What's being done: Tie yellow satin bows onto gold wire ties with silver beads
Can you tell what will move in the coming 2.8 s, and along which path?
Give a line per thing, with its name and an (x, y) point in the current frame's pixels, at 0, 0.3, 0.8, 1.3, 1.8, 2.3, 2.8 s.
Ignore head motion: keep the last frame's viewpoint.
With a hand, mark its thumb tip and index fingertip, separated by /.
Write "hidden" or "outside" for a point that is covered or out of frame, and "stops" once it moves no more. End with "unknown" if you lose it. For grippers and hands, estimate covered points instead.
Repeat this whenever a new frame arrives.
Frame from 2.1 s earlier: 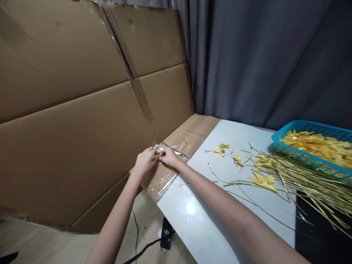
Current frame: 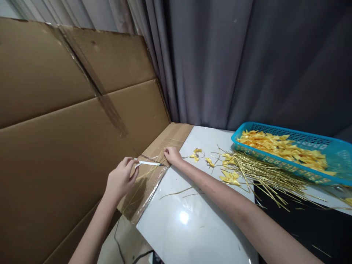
gold wire tie: hidden hidden (160, 159) (160, 164) (168, 162) (172, 174) (278, 137)
left hand: (137, 166)/(138, 163) (143, 169)/(145, 167) (160, 158)/(160, 160) (158, 162)/(158, 167) (154, 174)/(152, 181) (152, 209)/(148, 230) (151, 236)/(146, 260)

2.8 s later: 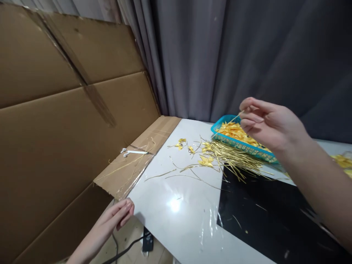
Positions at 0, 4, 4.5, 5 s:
gold wire tie: (231, 120) (295, 202) stops
right hand: (247, 100)/(254, 107) (289, 115)/(288, 110) unknown

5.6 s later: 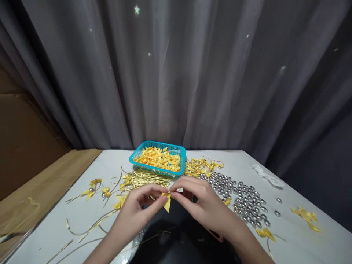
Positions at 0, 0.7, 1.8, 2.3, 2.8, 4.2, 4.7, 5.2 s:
yellow satin bow: (167, 201) (169, 199) (166, 194) (170, 197) (171, 208) (163, 190) (161, 193) (160, 197)
left hand: (168, 197)/(169, 195) (163, 194)/(162, 200) (166, 187)/(173, 196) (164, 197)/(169, 192) (164, 206)/(164, 211) (158, 195)/(158, 199) (158, 191)/(156, 198) (157, 193)/(155, 203)
right hand: (172, 194)/(168, 197) (175, 187)/(172, 191) (174, 191)/(164, 189) (176, 191)/(175, 195) (175, 199)/(177, 205) (172, 186)/(175, 192) (158, 203)/(166, 207) (165, 193)/(160, 192)

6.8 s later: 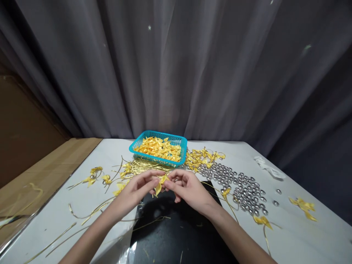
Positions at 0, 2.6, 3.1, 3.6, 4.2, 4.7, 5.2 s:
gold wire tie: (147, 224) (147, 224) (152, 215) (159, 205) (158, 204) (162, 183) (170, 172)
yellow satin bow: (161, 183) hidden (143, 224) (144, 195) (130, 178) (141, 181) (147, 183)
right hand: (161, 181)/(166, 183) (156, 223)/(154, 217) (155, 206)/(154, 210) (161, 212)/(158, 204) (179, 229)/(175, 225) (177, 183)/(180, 182) (187, 169)/(189, 170)

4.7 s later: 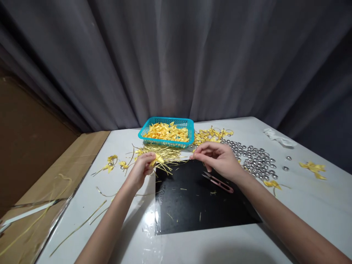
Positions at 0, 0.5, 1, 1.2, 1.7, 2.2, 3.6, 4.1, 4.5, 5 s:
gold wire tie: (176, 161) (182, 150) (176, 152) (179, 154) (185, 164) (188, 170) (184, 166) (184, 187) (184, 186) (187, 184)
yellow satin bow: (157, 160) (164, 161) (164, 160) (163, 161) (165, 162) (157, 158) (182, 184) (180, 173) (180, 172) (179, 162)
left hand: (159, 157)/(153, 161) (166, 158)/(162, 161) (165, 157)/(163, 161) (164, 157)/(161, 161) (166, 158)/(163, 162) (157, 154)/(155, 156) (189, 189)/(186, 182) (180, 165)/(182, 168) (180, 165)/(180, 169) (177, 162)/(176, 159)
right hand: (192, 156)/(195, 156) (202, 140)/(203, 142) (191, 143)/(190, 140) (194, 150)/(192, 147) (203, 158)/(198, 158) (216, 181)/(210, 181) (179, 158)/(182, 154) (185, 159)/(180, 162) (184, 162)/(181, 166) (188, 144)/(186, 149)

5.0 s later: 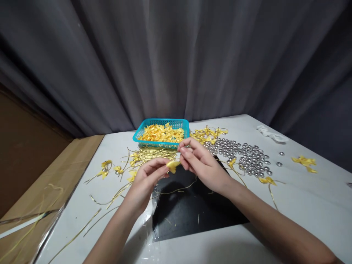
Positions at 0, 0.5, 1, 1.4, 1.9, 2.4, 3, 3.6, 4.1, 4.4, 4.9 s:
gold wire tie: (181, 188) (192, 182) (198, 173) (192, 194) (201, 181) (197, 175) hidden hidden hidden hidden hidden
yellow satin bow: (173, 166) (171, 200) (182, 187) (195, 205) (190, 202) (170, 184) (184, 180) (186, 180) (189, 182) (191, 184) (176, 173)
left hand: (171, 166)/(170, 162) (177, 211)/(178, 198) (181, 187)/(177, 188) (178, 188)/(182, 200) (186, 209)/(187, 205) (166, 187)/(166, 189) (190, 191)/(182, 188) (174, 182)/(184, 184) (180, 187)/(186, 179) (192, 182)/(189, 199) (173, 173)/(176, 192)
right hand: (181, 147)/(179, 152) (197, 131)/(197, 135) (199, 131)/(199, 136) (179, 157)/(178, 162) (203, 130)/(202, 134) (346, 86)/(336, 97) (188, 147)/(189, 153) (190, 151)/(190, 157) (190, 150)/(192, 155) (192, 151)/(192, 155) (199, 157)/(193, 159)

